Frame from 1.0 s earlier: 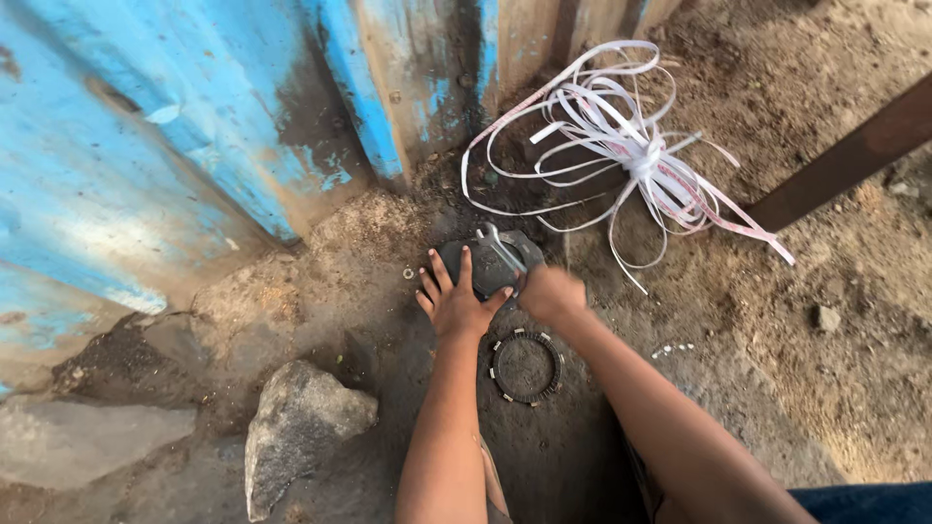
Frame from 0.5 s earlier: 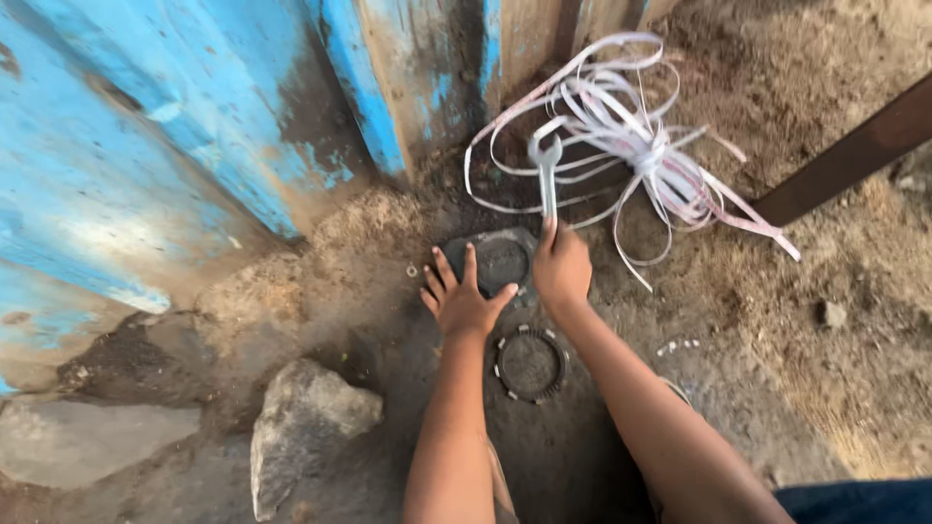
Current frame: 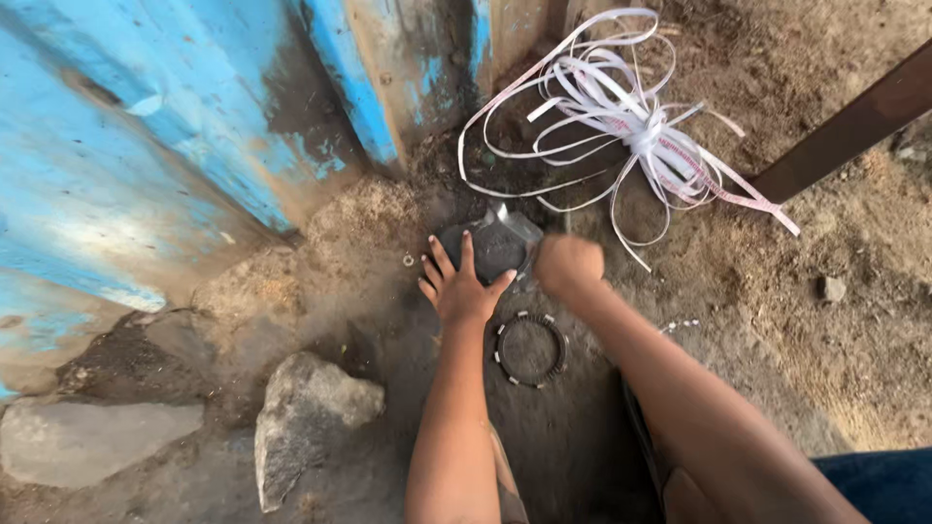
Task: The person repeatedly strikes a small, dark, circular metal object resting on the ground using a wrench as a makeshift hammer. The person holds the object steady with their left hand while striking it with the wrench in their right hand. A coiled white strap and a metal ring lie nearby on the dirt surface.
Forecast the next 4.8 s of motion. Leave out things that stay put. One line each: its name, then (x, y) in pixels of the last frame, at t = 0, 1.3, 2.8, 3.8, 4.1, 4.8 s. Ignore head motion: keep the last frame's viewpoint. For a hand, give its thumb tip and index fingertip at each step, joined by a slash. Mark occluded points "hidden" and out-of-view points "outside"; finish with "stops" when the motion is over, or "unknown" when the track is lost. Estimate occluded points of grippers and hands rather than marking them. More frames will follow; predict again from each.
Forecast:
silver open-end wrench: (524, 236) (544, 224) (535, 175) (525, 185) (515, 187) (550, 224)
right hand: (531, 250)/(547, 254) (549, 244)/(553, 254) (536, 206)/(534, 234) (531, 236)/(541, 249) (523, 232)/(530, 249) (550, 240)/(544, 255)

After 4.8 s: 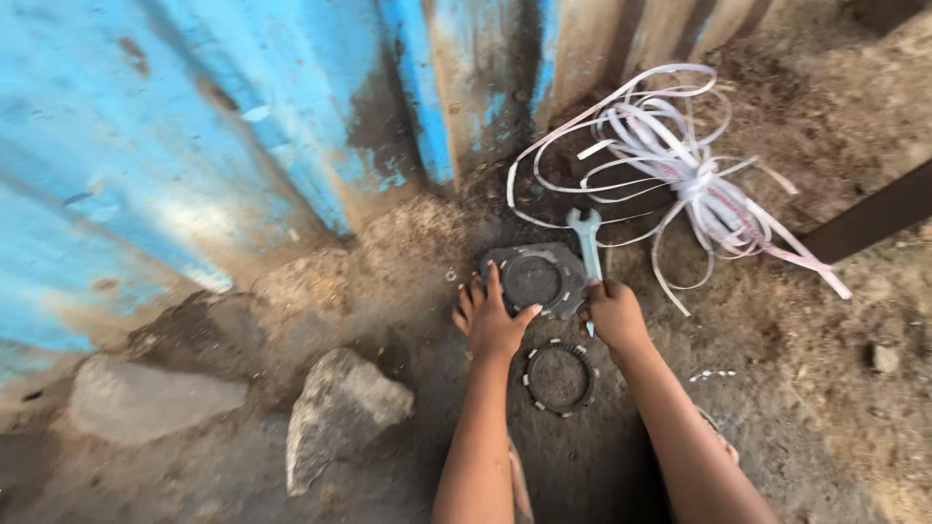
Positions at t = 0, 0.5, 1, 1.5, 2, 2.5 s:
silver open-end wrench: (591, 262) (572, 272) (551, 287) (576, 228) (540, 277) (560, 237)
right hand: (590, 277)/(582, 291) (575, 293)/(568, 299) (562, 292)/(571, 311) (571, 278)/(574, 295) (555, 285)/(566, 303) (563, 278)/(568, 297)

